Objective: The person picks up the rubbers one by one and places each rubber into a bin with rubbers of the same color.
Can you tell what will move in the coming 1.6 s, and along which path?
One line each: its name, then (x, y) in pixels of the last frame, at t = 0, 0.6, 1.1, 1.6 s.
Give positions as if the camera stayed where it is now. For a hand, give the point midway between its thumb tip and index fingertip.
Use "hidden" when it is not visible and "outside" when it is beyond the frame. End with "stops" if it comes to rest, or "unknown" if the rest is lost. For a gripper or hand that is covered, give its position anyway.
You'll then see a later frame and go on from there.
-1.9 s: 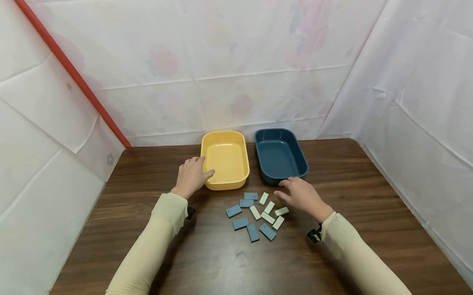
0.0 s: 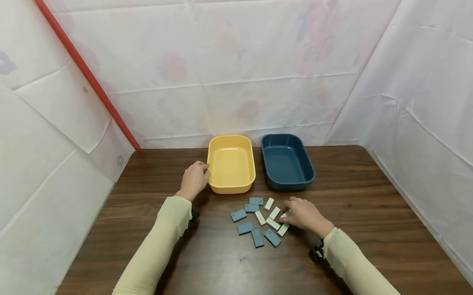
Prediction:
small white rubber: (285, 215) (286, 210) (290, 196) (291, 185)
right hand: (276, 220) (277, 214) (281, 201) (282, 187)

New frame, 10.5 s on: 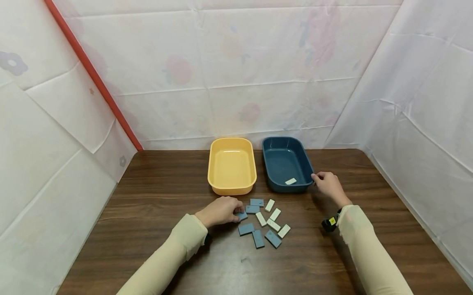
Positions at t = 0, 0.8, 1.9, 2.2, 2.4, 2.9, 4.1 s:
blue-grey rubber: (242, 216) (242, 214) (240, 208) (239, 203) (239, 199) (234, 190) (226, 178)
left hand: (235, 219) (235, 220) (235, 210) (235, 206) (234, 202) (229, 192) (220, 180)

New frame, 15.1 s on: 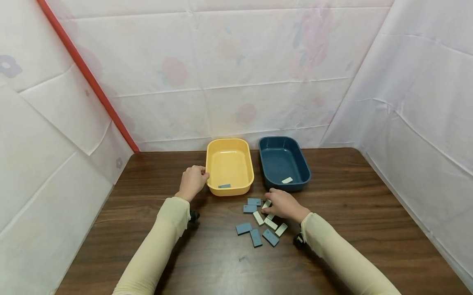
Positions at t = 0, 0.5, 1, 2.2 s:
small white rubber: (267, 204) (267, 204) (267, 201) (273, 179)
right hand: (258, 208) (256, 210) (257, 206) (263, 183)

